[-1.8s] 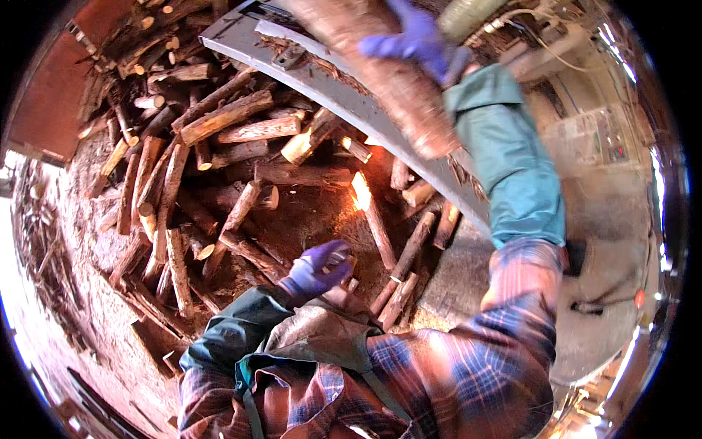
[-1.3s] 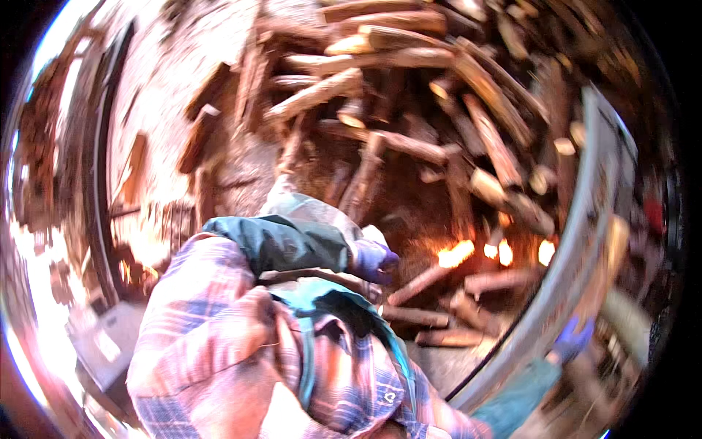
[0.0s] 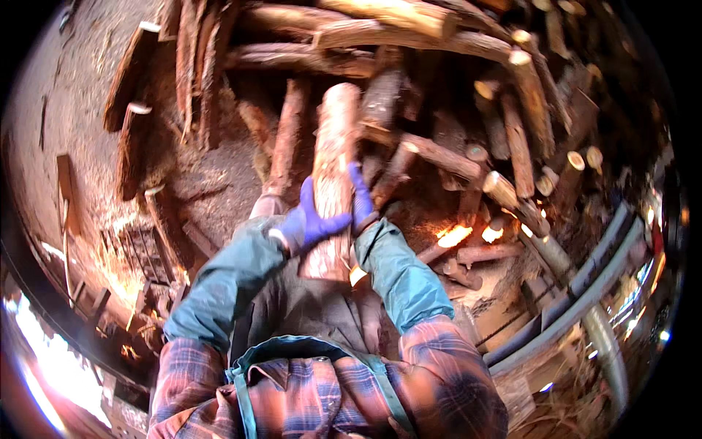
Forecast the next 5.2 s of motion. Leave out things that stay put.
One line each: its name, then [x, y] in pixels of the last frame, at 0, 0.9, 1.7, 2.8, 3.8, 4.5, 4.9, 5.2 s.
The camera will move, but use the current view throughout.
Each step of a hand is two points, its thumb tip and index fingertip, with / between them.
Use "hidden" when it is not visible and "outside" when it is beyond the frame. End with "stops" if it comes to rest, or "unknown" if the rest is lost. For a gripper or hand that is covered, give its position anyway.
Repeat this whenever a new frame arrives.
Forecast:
pinkish-brown log: [332, 181] [603, 333] [559, 362] [559, 362] [559, 362] hidden hidden hidden
thick log with peeling bark: hidden hidden hidden [284, 190] [558, 404] [594, 344] [597, 332] [583, 350]
long strip of bark: hidden hidden hidden hidden [534, 310] [602, 288] [602, 288] [584, 272]
left hand: [350, 223]/[317, 179] [472, 354]/[484, 340] [276, 210]/[259, 180] [278, 161]/[305, 154] [533, 361]/[555, 328] [544, 366]/[557, 353] [584, 324]/[603, 327] [572, 306]/[572, 311]
right hand: [358, 168]/[328, 170] [593, 322]/[607, 319] [333, 223]/[334, 207] [319, 240]/[312, 229] [574, 341]/[585, 298] [600, 320]/[612, 314] [586, 313]/[593, 310] [589, 320]/[588, 318]

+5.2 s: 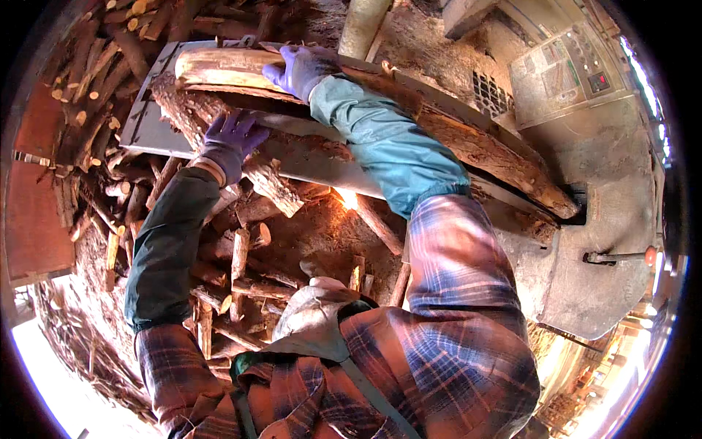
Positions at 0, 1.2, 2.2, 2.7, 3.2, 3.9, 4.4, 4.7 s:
thick log with peeling bark: [280, 75] [496, 178] stops
long strip of bark: [219, 143] [207, 429] hidden hidden hidden hidden hidden hidden
long brown log: [177, 282] [177, 282] [177, 282] [177, 282] [184, 286] [212, 332] [142, 285] [131, 239]
thick dark rough-barked log: [212, 291] [212, 291] [206, 296] [205, 305] [210, 295] [197, 305] stops
left hand: [241, 160]/[263, 129] [211, 406]/[213, 409] [214, 301]/[218, 295] [220, 316]/[223, 315] [184, 325]/[187, 319] [243, 321]/[218, 303] [202, 289]/[201, 271] [180, 210]/[181, 187]
right hand: [265, 71]/[285, 51] [271, 259]/[262, 254] [217, 297]/[228, 286] [236, 297]/[245, 292] [226, 305]/[223, 284] [223, 318]/[237, 324] [241, 314]/[224, 267] [225, 247]/[213, 147]

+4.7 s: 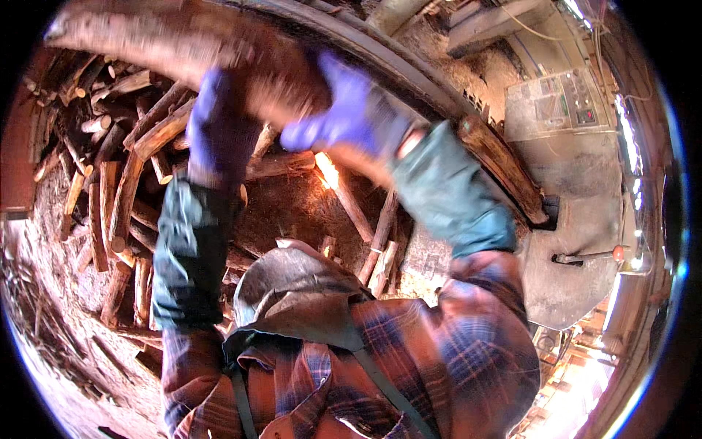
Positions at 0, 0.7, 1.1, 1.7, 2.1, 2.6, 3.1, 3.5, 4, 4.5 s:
long brown log: [219, 66] [379, 54] [531, 152] [531, 152] [531, 152] [531, 152] [531, 152] [531, 152] hidden hidden
straight pinkish log: [212, 231] [212, 231] [212, 231] [223, 242] [220, 253] [248, 67] [279, 7] [295, 17] [292, 7] [292, 26]
left hand: [229, 101]/[238, 80] [268, 230]/[272, 229] [258, 302]/[257, 298] [257, 328]/[258, 326] [230, 271]/[201, 245] [206, 67]/[227, 43] [240, 195]/[240, 204] [257, 257]/[254, 253] [286, 242]/[279, 238] [280, 247]/[273, 237]
right hand: [290, 144]/[296, 52] [420, 97]/[432, 69] [255, 241]/[244, 221] [235, 241]/[228, 227] [216, 242]/[237, 261] [275, 124]/[288, 59] [308, 27]/[320, 1] [338, 48]/[351, 23] [313, 37]/outside [320, 55]/[331, 21]

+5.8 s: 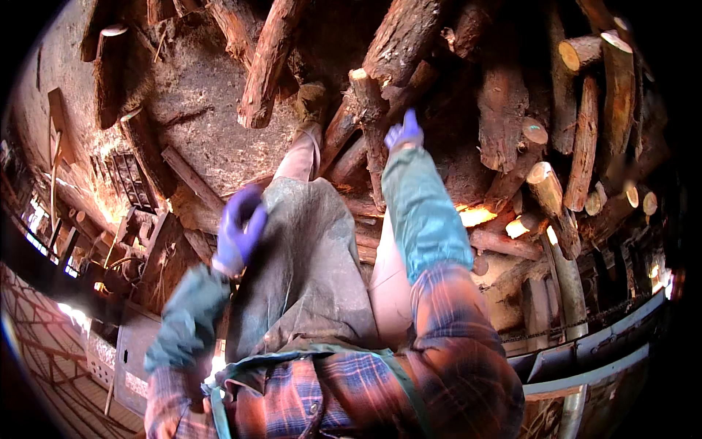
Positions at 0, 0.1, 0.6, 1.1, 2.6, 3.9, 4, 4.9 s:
reddish bark-covered log: [269, 60] [269, 60] [294, 109] [386, 249] [556, 412] hidden hidden hidden
thin dark knobbly log: [373, 132] [373, 132] [373, 132] [373, 132] [373, 132] [467, 276] [496, 301] [602, 395]
left hand: [266, 213]/[253, 187] [277, 148]/[245, 106] [305, 152]/[313, 151] [347, 346]/[312, 299] [357, 357]/[359, 337] [410, 410]/[439, 385] [423, 430]/[458, 410] [518, 410]/[529, 396]
right hand: [413, 108]/[405, 116] [395, 143]/[383, 152] [380, 161]/[367, 155] [364, 267]/[381, 236] [530, 355]/[541, 351] outside outside [604, 405]/[613, 396]

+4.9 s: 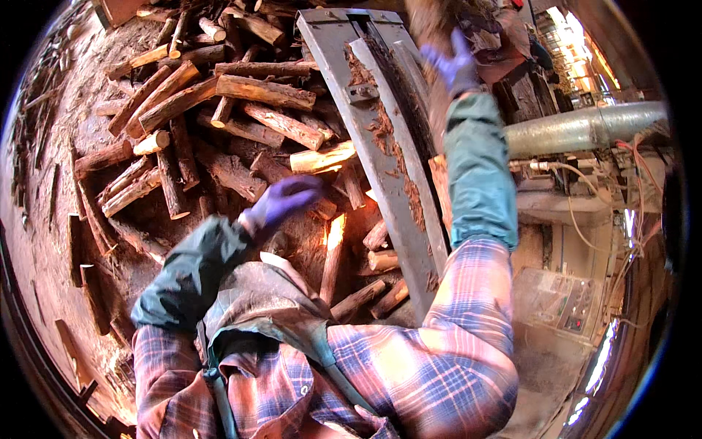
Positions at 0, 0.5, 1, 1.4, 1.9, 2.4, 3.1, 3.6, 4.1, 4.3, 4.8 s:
thin dark knobbly log: [435, 60] [373, 46] hidden hidden hidden hidden hidden [443, 207] [443, 207] hidden hidden
smooth orange-tan log: [191, 268] [191, 268] [191, 268] [198, 264] [203, 271] [210, 274] [214, 295] [187, 209] [437, 48] [392, 50] [482, 211]
left hand: [309, 200]/[316, 188] [236, 267]/[239, 262] [199, 310]/[198, 305] [210, 294]/[214, 293] [217, 291]/[223, 290] [217, 286]/[223, 282] [216, 308]/[208, 310] [204, 269]/[201, 230] [379, 165]/[386, 121] [327, 231]/[324, 211] [269, 268]/[267, 260]
right hand: [443, 44]/[444, 36] [395, 84]/[406, 71] [224, 264]/[228, 255] [193, 242]/[195, 226] [214, 273]/[221, 264] [196, 250]/[200, 237] [201, 282]/[219, 278] [196, 218]/[214, 189] outside [388, 76]/[418, 57] [364, 73]/[374, 61]

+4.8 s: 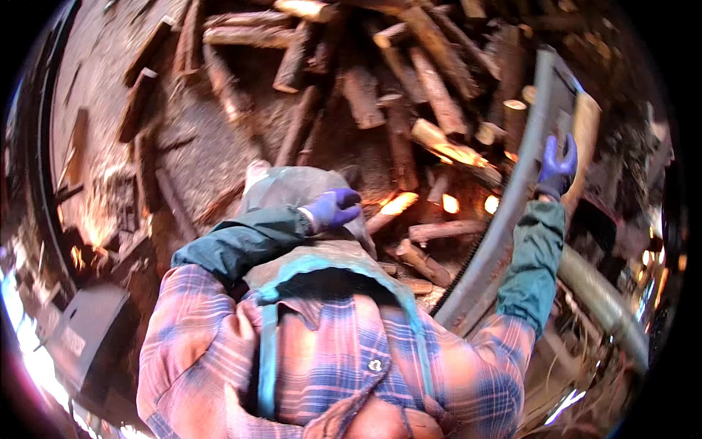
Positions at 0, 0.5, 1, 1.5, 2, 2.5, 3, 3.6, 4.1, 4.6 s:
long brown log with branch stub: [298, 126] [298, 126] [285, 137] [284, 147] [276, 129] [498, 87] [512, 98] [519, 115] [513, 111] [505, 98]
slender rough-barked log: [308, 124] [308, 124] [302, 138] [307, 137] [460, 115] [517, 191] [543, 184] [576, 159] [570, 161] [560, 178]
left hand: [359, 210]/[359, 200] [273, 174]/[269, 166] [288, 156]/[282, 151] [277, 150]/[294, 165] [256, 145]/[269, 154] [501, 101]/[493, 90] [515, 105]/[511, 105] [518, 129]/[511, 124] [512, 132]/[503, 119] [495, 117]/[488, 104]
right hand: [554, 137]/[566, 135] [304, 168]/[315, 168] [301, 146]/[307, 152] [316, 161]/[310, 164] [459, 183]/[432, 138] [500, 215]/[497, 182] [500, 199]/[501, 184] [552, 182]/[571, 190] [539, 188]/[568, 195] [530, 201]/[557, 205]

